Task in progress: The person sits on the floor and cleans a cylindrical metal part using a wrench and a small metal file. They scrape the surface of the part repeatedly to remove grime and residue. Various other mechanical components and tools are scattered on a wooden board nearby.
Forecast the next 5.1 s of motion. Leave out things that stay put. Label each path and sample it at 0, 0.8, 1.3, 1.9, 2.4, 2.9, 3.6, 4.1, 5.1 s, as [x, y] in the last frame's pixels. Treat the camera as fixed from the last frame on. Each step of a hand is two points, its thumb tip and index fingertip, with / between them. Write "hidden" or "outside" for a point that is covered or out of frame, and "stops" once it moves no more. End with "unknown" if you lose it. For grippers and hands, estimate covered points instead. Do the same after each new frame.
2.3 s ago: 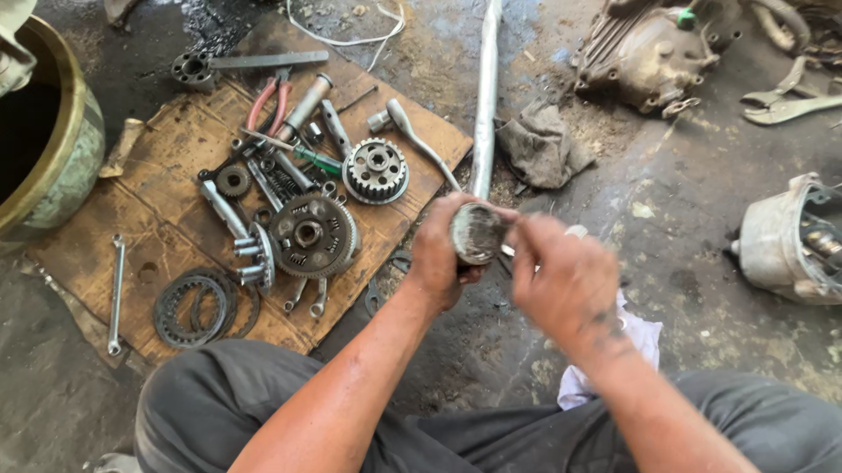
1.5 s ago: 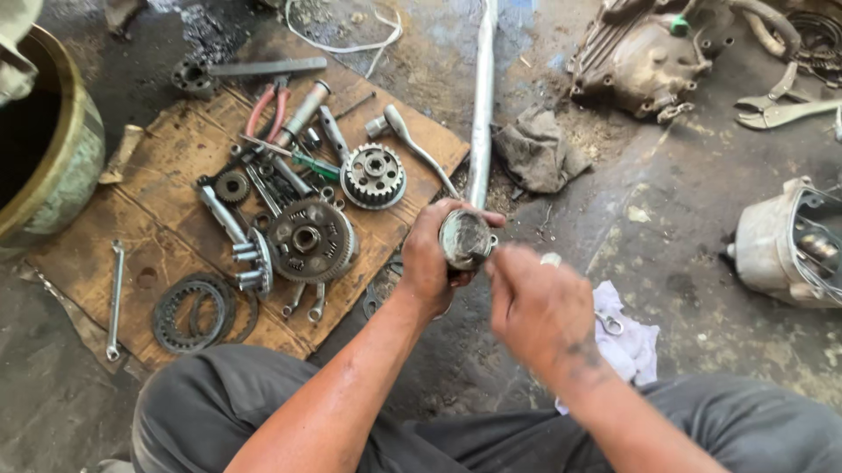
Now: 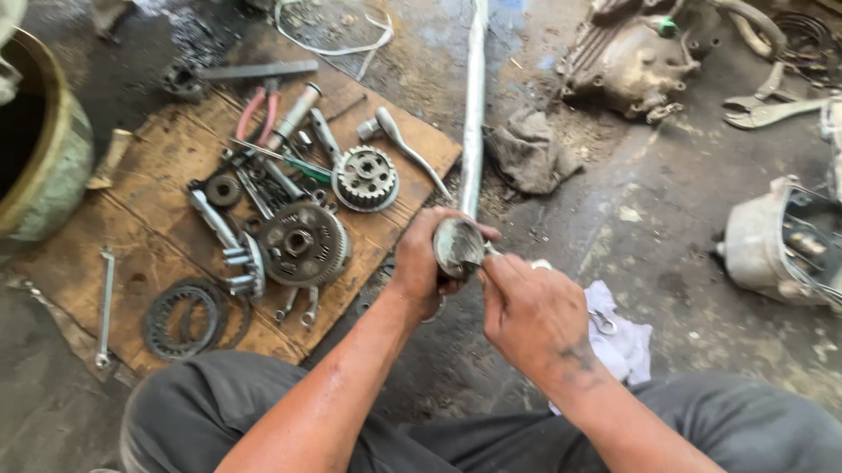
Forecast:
cylindrical metal piston: [458, 247] [460, 247] [455, 242] [440, 224] [450, 231] [446, 236] [446, 235] [448, 236] [458, 237]
small flat metal scraper file: [479, 272] [484, 265] [490, 263] [497, 259] [482, 250] [484, 253] [481, 258] [494, 239] [513, 232]
left hand: [443, 206]/[472, 222] [442, 203]/[470, 223] [434, 205]/[466, 214] [415, 193]/[452, 202] [423, 203]/[465, 208] [419, 205]/[457, 206] [416, 207]/[454, 202] [418, 207]/[455, 206] [437, 193]/[476, 209]
right hand: [490, 263]/[491, 256] [492, 254]/[488, 248] [489, 250]/[490, 244] [490, 262]/[496, 256] [478, 251]/[484, 246] [481, 245]/[489, 250] [478, 245]/[486, 255] [486, 236]/[494, 245] [501, 226]/[504, 206]

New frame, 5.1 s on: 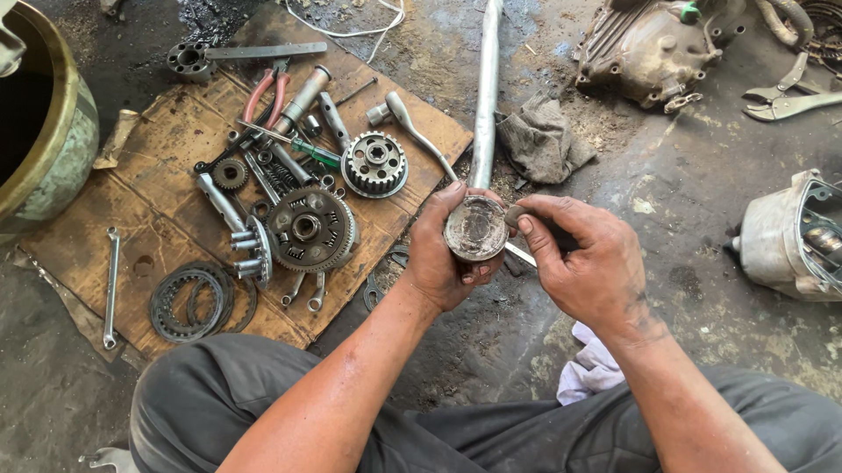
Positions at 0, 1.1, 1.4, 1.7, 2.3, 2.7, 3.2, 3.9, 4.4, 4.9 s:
small flat metal scraper file: [533, 225] [511, 236] [503, 251] [511, 237] [504, 242] [508, 237] [521, 230] [515, 241] [511, 251] [517, 251]
left hand: [455, 183]/[494, 201] [444, 188]/[483, 204] [453, 187]/[487, 202] [450, 188]/[482, 199] [442, 197]/[469, 200] [441, 204]/[467, 202] [429, 197]/[458, 195] [439, 190]/[471, 192] stops
right hand: [521, 218]/[524, 199] [503, 236]/[505, 221] [502, 244]/[502, 230] [499, 236]/[502, 223] [496, 240]/[501, 230] [495, 237]/[499, 225] [512, 228]/[516, 222] [504, 244]/[514, 236] [500, 247]/[510, 241] [501, 237]/[513, 233]

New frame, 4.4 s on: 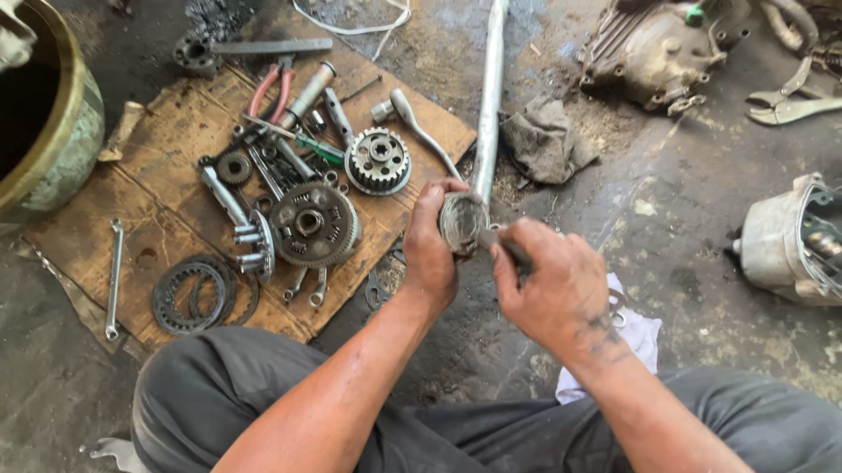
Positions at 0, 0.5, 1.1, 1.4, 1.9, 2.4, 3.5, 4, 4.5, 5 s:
small flat metal scraper file: [508, 248] [514, 248] [514, 225] [510, 248] [513, 238] [549, 214] [493, 244] [505, 227] [489, 243] [516, 223]
right hand: [497, 244]/[507, 239] [498, 234]/[510, 231] [504, 234]/[517, 240] [505, 239]/[511, 238] [506, 234]/[517, 232] [534, 212]/[547, 192] [483, 248]/[477, 254] [497, 229]/[494, 235] [486, 236]/[489, 247] [517, 229]/[525, 221]

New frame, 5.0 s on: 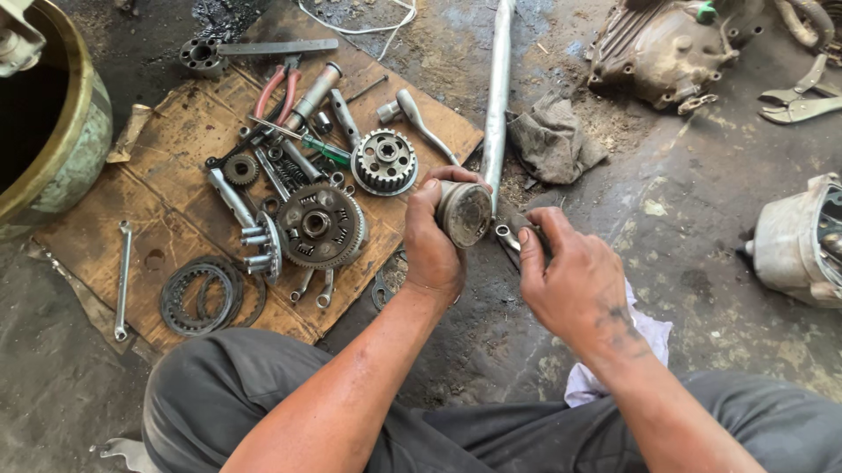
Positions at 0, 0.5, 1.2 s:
left hand: [432, 184]/[467, 178] [445, 180]/[488, 183] [437, 180]/[479, 184]
right hand: [523, 231]/[531, 222] [507, 237]/[510, 226] [509, 232]/[514, 222]

